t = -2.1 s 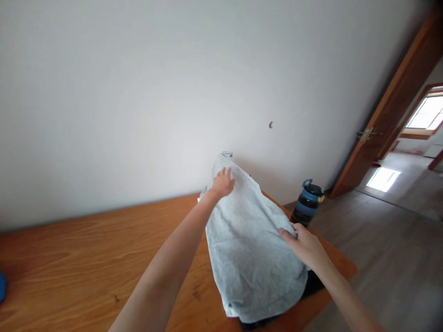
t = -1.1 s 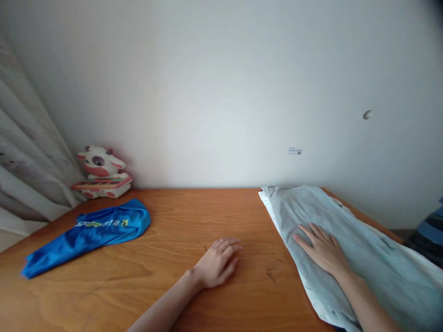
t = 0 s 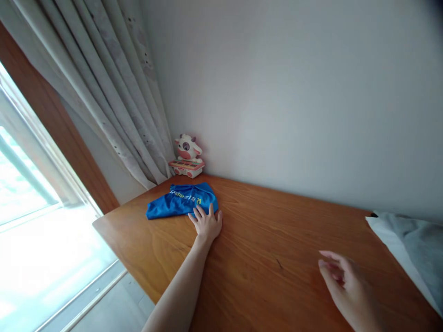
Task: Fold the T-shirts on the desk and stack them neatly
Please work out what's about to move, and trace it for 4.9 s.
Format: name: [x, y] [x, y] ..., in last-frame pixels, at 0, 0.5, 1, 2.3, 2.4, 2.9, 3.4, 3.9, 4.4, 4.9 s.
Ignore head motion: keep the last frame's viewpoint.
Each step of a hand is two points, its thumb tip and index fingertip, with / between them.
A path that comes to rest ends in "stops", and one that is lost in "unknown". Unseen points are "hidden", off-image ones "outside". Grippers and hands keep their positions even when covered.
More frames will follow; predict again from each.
blue marathon T-shirt: [183, 201] [236, 221] [307, 248] [328, 280] [328, 280] [320, 293] [329, 287] [329, 300] [329, 298] [345, 312]
left hand: [221, 212]/[212, 203] [274, 258]/[277, 244] [267, 239]/[263, 224] [278, 258]/[276, 255] [277, 258]/[272, 255] [271, 251]/[261, 249] [283, 284]/[296, 283] [285, 280]/[291, 255] [284, 285]/[285, 262] [286, 259]/[284, 268]
right hand: [322, 260]/[323, 254] [323, 259]/[323, 254] [314, 265]/[319, 254] [313, 267]/[310, 263] [311, 269]/[309, 258] [314, 269]/[317, 276] [319, 264]/[321, 265] [301, 273]/[303, 256] [324, 261]/[333, 255] [313, 274]/[307, 265]

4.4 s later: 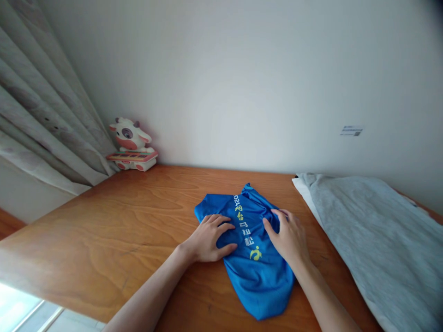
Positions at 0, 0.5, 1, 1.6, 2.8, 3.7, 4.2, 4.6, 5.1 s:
blue marathon T-shirt: [252, 245] [248, 253] [246, 252] [241, 257] [244, 215] [253, 234] [257, 244] [246, 231] [247, 233]
left hand: [236, 248]/[237, 229] [235, 227]/[236, 235] [227, 212]/[233, 222] [244, 250]/[233, 212] [183, 193]/[179, 197] unknown
right hand: [265, 219]/[272, 213] [256, 231]/[252, 226] [258, 220]/[260, 211] [256, 228]/[253, 224] [309, 208]/[314, 206] unknown

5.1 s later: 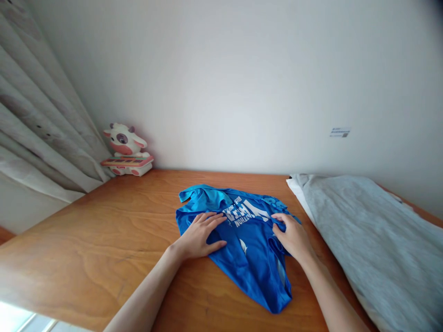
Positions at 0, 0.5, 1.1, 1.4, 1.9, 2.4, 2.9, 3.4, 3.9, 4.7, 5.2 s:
blue marathon T-shirt: [244, 235] [243, 234] [240, 260] [236, 224] [241, 232] [256, 242] [234, 257] [236, 255] [236, 245] [229, 235] [230, 235]
left hand: [222, 239]/[225, 218] [208, 223]/[206, 207] [220, 257]/[226, 216] [222, 227]/[218, 225] [221, 225]/[217, 214] [247, 286]/[255, 274] [219, 231]/[216, 214] [214, 225]/[210, 217] [217, 243]/[215, 221] [207, 225]/[204, 213] [202, 229]/[200, 233]
right hand: [276, 222]/[271, 217] [266, 220]/[268, 218] [263, 254]/[246, 257] [261, 218]/[259, 215] [254, 237]/[245, 221] [248, 231]/[247, 222] [244, 232]/[244, 235] [264, 223]/[272, 219] [272, 217]/[282, 212] [287, 219]/[279, 215] [266, 218]/[265, 220]

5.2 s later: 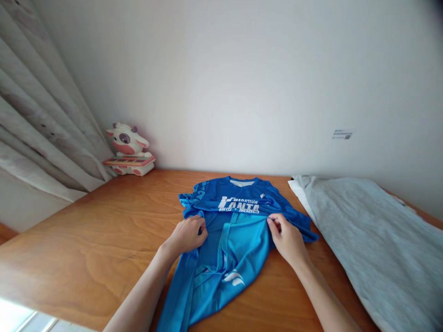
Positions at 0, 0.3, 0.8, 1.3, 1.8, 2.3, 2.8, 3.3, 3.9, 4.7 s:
blue marathon T-shirt: [232, 236] [231, 224] [238, 221] [243, 236] [241, 254] [239, 256] [236, 256] [234, 256] [235, 255] [239, 258]
left hand: [204, 229]/[202, 234] [198, 205]/[198, 210] [208, 244]/[217, 224] [210, 233]/[205, 239] [219, 229]/[225, 229] [210, 234]/[204, 211] [202, 220]/[202, 210] [197, 221]/[197, 209] [171, 209]/[163, 208] [215, 246]/[212, 222]
right hand: [268, 219]/[267, 221] [307, 208]/[301, 221] [265, 237]/[270, 233] [283, 228]/[285, 249] [261, 227]/[266, 244] [270, 224]/[271, 228] [285, 215]/[285, 211] [301, 218]/[300, 215] [282, 221]/[287, 219] [282, 220]/[281, 218]

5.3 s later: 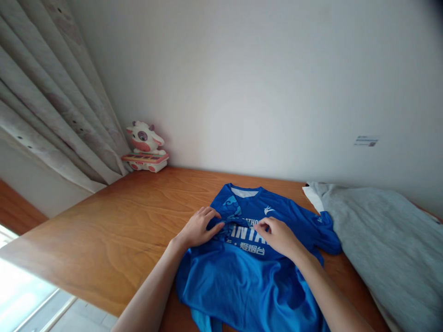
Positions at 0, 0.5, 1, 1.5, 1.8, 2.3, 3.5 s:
left hand: [223, 227]/[222, 222] [228, 198]/[232, 191] [217, 183]/[219, 182] [211, 239]/[217, 219] [200, 227]/[208, 215] [192, 223]/[199, 215] [223, 201]/[223, 195]
right hand: [256, 225]/[258, 231] [252, 225]/[251, 229] [254, 226]/[252, 229] [253, 226]/[251, 228] [251, 218]/[253, 226] [238, 205]/[239, 211] [235, 216]/[230, 215]

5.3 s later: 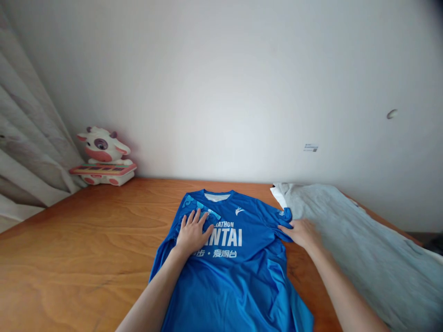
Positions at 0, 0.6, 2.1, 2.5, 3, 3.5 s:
left hand: [211, 226]/[207, 213] [213, 226]/[206, 212] [222, 236]/[225, 221] [235, 250]/[238, 231] [229, 237]/[231, 222] [212, 223]/[211, 211]

